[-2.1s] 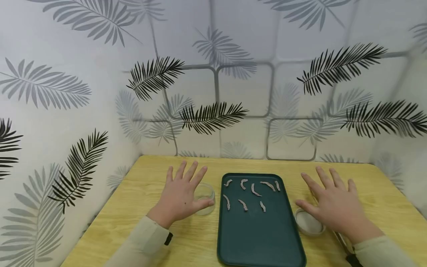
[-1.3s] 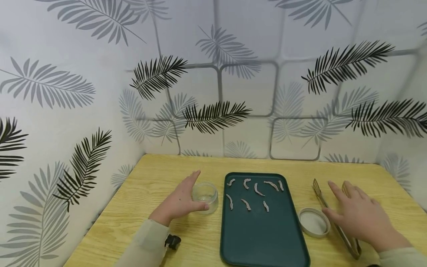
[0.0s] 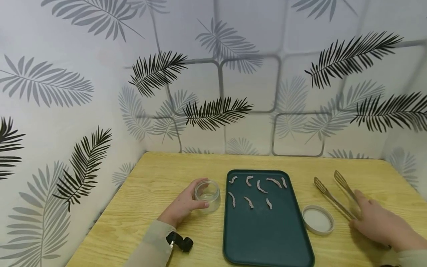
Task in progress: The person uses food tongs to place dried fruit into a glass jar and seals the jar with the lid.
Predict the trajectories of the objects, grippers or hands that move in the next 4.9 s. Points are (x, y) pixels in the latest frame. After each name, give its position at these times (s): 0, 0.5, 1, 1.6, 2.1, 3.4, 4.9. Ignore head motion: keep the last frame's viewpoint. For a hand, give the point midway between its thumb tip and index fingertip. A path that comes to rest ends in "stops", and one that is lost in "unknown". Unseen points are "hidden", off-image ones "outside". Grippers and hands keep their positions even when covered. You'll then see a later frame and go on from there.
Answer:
metal food tongs: (350, 203) (344, 196) (311, 182) (301, 186) (295, 187) (260, 182) (248, 182)
right hand: (342, 200) (339, 193) (317, 187) (307, 187) (301, 188) (271, 186) (258, 185)

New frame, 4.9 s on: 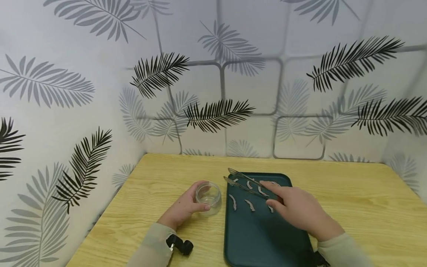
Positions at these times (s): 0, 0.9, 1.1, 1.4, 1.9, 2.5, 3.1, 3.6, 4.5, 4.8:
metal food tongs: (255, 187) (293, 188) (296, 190) (297, 192) (298, 193) (293, 190) (268, 189) (246, 189) (235, 191) (243, 189)
dried fruit strip: (275, 183) (275, 183) (275, 183) (275, 184) (276, 184) (270, 180) (244, 179) (222, 180) hidden hidden
right hand: (259, 188) (291, 188) (294, 190) (296, 192) (297, 193) (293, 189) (272, 189) (251, 190) (241, 190) (249, 188)

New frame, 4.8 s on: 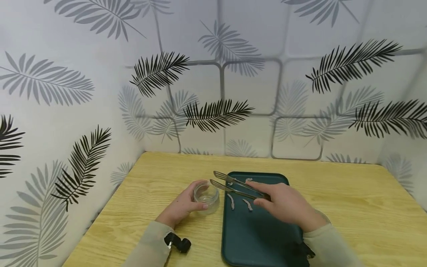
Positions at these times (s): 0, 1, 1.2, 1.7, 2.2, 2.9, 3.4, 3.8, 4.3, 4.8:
metal food tongs: (242, 188) (286, 193) (285, 195) (284, 195) (285, 191) (268, 190) (248, 189) (237, 189) (238, 189) (254, 186)
dried fruit strip: (259, 191) (259, 191) (259, 191) (259, 187) (258, 181) (239, 181) (220, 181) (207, 184) hidden hidden
right hand: (247, 188) (285, 193) (285, 195) (286, 196) (286, 192) (272, 191) (256, 189) (243, 189) (244, 188) (257, 186)

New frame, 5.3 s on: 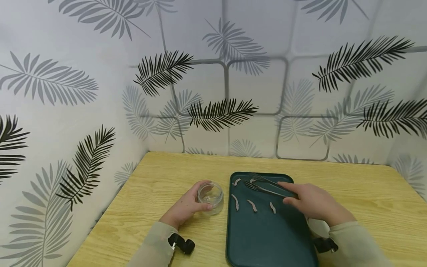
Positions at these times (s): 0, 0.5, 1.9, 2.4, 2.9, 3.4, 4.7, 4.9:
metal food tongs: (274, 186) (277, 185) (270, 184) (252, 188) (243, 190) (247, 189) (261, 184) (261, 183)
dried fruit strip: (252, 182) (252, 182) (246, 172) (226, 177) (216, 180) hidden hidden hidden
right hand: (275, 188) (277, 186) (273, 185) (259, 189) (250, 190) (253, 188) (264, 184) (264, 182)

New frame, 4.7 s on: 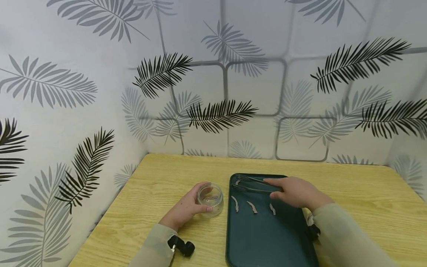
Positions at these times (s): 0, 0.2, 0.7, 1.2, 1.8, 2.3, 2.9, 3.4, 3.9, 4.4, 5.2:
metal food tongs: (261, 185) (260, 184) (261, 183) (260, 183) (254, 182) (244, 186) (244, 190) (255, 194) (262, 203) (261, 203) (263, 198)
dried fruit strip: (237, 182) (237, 182) (238, 177) (236, 173) (228, 171) (219, 177) hidden hidden hidden hidden hidden
dried fruit strip: (236, 203) (236, 203) (236, 203) (236, 203) (236, 203) (236, 203) (236, 203) (236, 203) (236, 203) (236, 203) (234, 193)
right hand: (263, 185) (263, 183) (262, 182) (261, 182) (257, 182) (249, 187) (249, 189) (259, 193) (267, 200) (265, 200) (267, 197)

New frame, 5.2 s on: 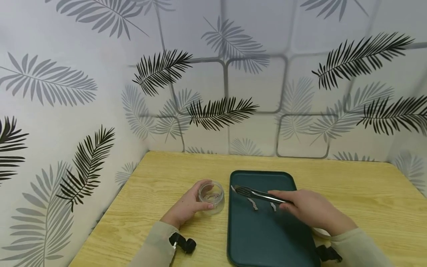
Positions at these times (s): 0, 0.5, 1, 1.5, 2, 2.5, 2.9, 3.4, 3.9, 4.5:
metal food tongs: (265, 197) (257, 189) (248, 188) (243, 189) (243, 190) (253, 193) (270, 197) (280, 205) stops
dried fruit strip: (236, 191) (227, 183) (217, 183) (213, 185) hidden hidden hidden hidden hidden hidden
right hand: (268, 195) (263, 190) (254, 188) (250, 189) (249, 189) (259, 192) (274, 196) (285, 203) stops

